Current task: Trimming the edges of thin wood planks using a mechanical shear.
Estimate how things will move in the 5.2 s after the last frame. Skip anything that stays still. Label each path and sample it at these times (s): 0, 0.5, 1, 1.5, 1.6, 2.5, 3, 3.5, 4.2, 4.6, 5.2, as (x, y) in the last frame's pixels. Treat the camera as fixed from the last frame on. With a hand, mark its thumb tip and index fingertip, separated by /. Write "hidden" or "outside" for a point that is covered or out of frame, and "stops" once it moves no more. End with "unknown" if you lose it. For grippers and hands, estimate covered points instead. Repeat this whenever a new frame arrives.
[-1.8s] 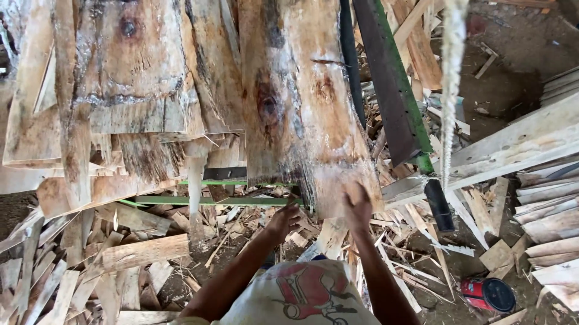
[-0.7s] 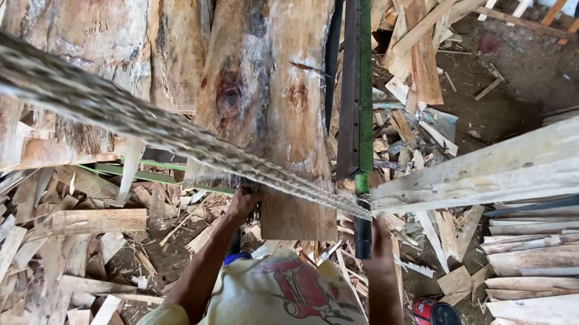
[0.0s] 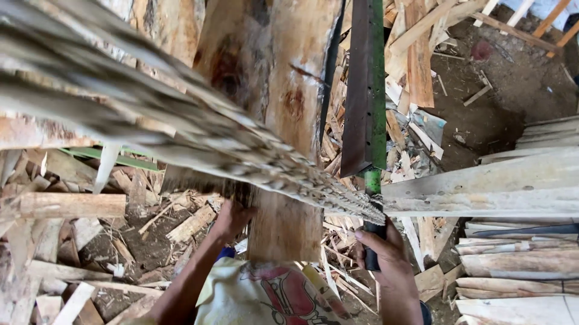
wide knotted wood veneer plank: (270, 72) (277, 106) (299, 67) (272, 66) (274, 64) (282, 53) (290, 60) (281, 52) (289, 53) (286, 55) (287, 61)
green shear blade lever with black handle: (365, 86) (367, 85) (367, 84) (348, 94) (359, 90) (352, 96) (372, 96) (345, 100) (369, 81) stops
left hand: (254, 206)/(252, 190) (262, 203)/(257, 179) (260, 187)/(262, 184) (258, 187)/(257, 177) (259, 182)/(258, 172) (274, 144)/(276, 145) (277, 139)/(274, 138) (271, 142)/(270, 136) (243, 164)/(240, 159) (218, 142)/(214, 135) (206, 158)/(203, 145)
right hand: (359, 233)/(364, 216) (359, 236)/(365, 223) (363, 243)/(368, 225) (334, 236)/(343, 216) (348, 233)/(358, 210) (338, 232)/(350, 218) (360, 228)/(365, 211) (324, 233)/(330, 227) (372, 214)/(357, 204) (319, 194)/(321, 193) (324, 223)/(319, 223)

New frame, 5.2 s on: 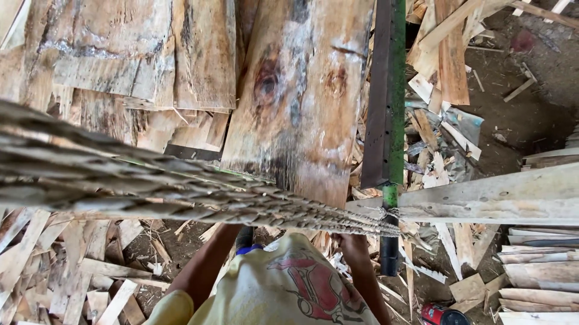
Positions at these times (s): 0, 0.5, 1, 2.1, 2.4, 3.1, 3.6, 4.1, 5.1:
wide knotted wood veneer plank: (303, 70) (304, 87) (298, 91) (276, 72) (206, 62) outside outside stops
left hand: (226, 168)/(223, 156) (230, 186)/(228, 169) (251, 186)/(248, 165) (220, 172)/(227, 165) (174, 198)/(180, 196) outside outside (75, 221)/(82, 203) (144, 176)/(155, 167)
right hand: (342, 230)/(338, 230) (336, 239)/(335, 237) (336, 245)/(334, 236) (312, 237)/(311, 230) (297, 217)/(295, 212) outside (81, 249)/(88, 241) (175, 259)/(181, 254) (214, 204)/(212, 201)

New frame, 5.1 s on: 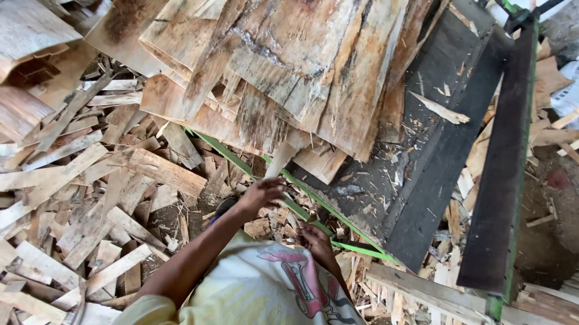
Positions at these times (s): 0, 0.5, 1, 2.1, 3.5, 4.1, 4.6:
narrow tapered reddish wood veneer plank: (294, 18) (294, 18) (294, 18) (320, 9) (301, 32) stops
left hand: (282, 190)/(285, 181) (267, 78)/(253, 63) (255, 70)/(241, 52) (260, 49)/(261, 51) (292, 137)/(295, 110) (289, 141)/(290, 116) (287, 134)/(299, 112)
right hand: (303, 230)/(300, 225) (298, 211)/(294, 203) (295, 201)/(292, 195) (306, 143)/(324, 131) (308, 113)/(317, 113) (303, 123)/(317, 116) (300, 117)/(309, 112)

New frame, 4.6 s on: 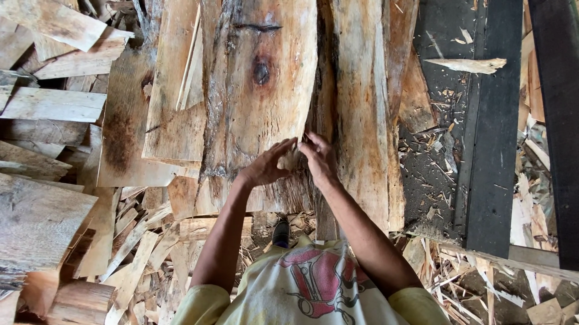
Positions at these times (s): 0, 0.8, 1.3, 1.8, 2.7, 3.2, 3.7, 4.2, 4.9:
narrow tapered reddish wood veneer plank: (264, 52) (259, 56) (226, 56) (250, 97) (375, 210) (426, 215) (437, 226) (516, 217) (514, 239)
left hand: (293, 169)/(296, 138) (278, 109)/(279, 123) (163, 168)/(170, 160) (213, 219)/(215, 220) outside/(332, 323) outside outside outside outside
right hand: (300, 145)/(308, 132) (305, 155)/(318, 141) (336, 169)/(343, 156) (306, 193)/(320, 180) outside/(426, 301) outside outside outside outside

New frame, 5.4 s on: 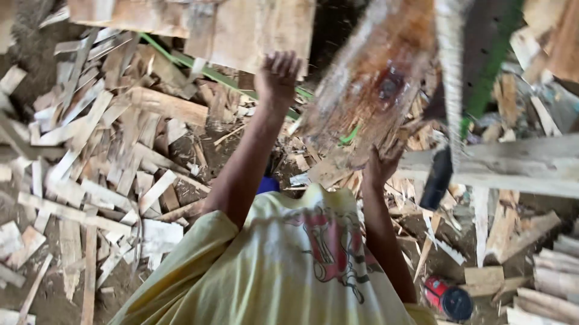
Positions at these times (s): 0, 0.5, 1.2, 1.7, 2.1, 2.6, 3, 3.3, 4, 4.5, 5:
green shear blade lever with black handle: (484, 50) (484, 50) (484, 50) (484, 50) (465, 6) (467, 2) (467, 4) (462, 3) (457, 7) (457, 9) (469, 1)
narrow tapered reddish wood veneer plank: (385, 59) (382, 65) (377, 48) (381, 56) (370, 51) (387, 28) (385, 32) (379, 30) (378, 20) (384, 18) (378, 23)
left hand: (266, 59)/(278, 54) (311, 75)/(330, 72) (291, 132)/(280, 124) (303, 115)/(299, 116) (299, 137)/(303, 138) (321, 93)/(323, 94) (307, 112)/(309, 119) (308, 122)/(309, 123) (315, 96)/(317, 102) (325, 92)/(325, 90) (312, 100)/(313, 98)
right hand: (375, 152)/(399, 146) (314, 141)/(330, 120) (353, 174)/(355, 168) (371, 180)/(366, 174) (431, 182)/(403, 165) (386, 175)/(394, 176) (388, 172)/(409, 158) (387, 171)/(407, 158) (387, 171)/(409, 156) (392, 174)/(409, 157) (395, 178)/(411, 155)

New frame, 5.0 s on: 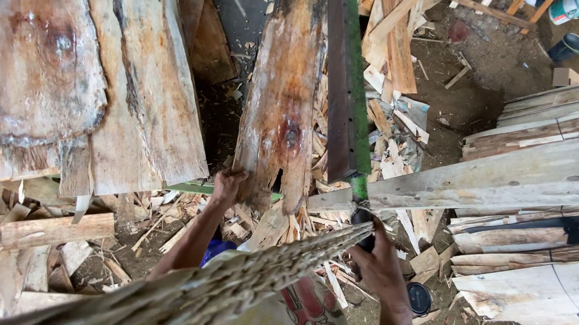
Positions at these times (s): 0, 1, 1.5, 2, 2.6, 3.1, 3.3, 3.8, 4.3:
green shear blade lever with black handle: (347, 86) (342, 93) (344, 93) (342, 89) (331, 99) (340, 105) (342, 106) (339, 110) (339, 110)
narrow tapered reddish wood veneer plank: (282, 104) (286, 117) (286, 125) (284, 99) (291, 97) (269, 118) (258, 129) (248, 149) (252, 152)
left hand: (246, 176)/(246, 172) (247, 196)/(251, 193) (248, 209)/(247, 217) (252, 167)/(250, 167) (260, 163)/(254, 162) (234, 191)/(236, 193) (227, 206)/(228, 203) (217, 231)/(217, 224) (217, 243)/(217, 239)
right hand: (345, 246)/(351, 219) (335, 243)/(346, 224) (342, 248)/(343, 237) (341, 242)/(349, 226) (313, 231)/(322, 222) (328, 243)/(338, 228) (352, 249)/(344, 233) (273, 241)/(277, 232) (273, 255)/(277, 238)

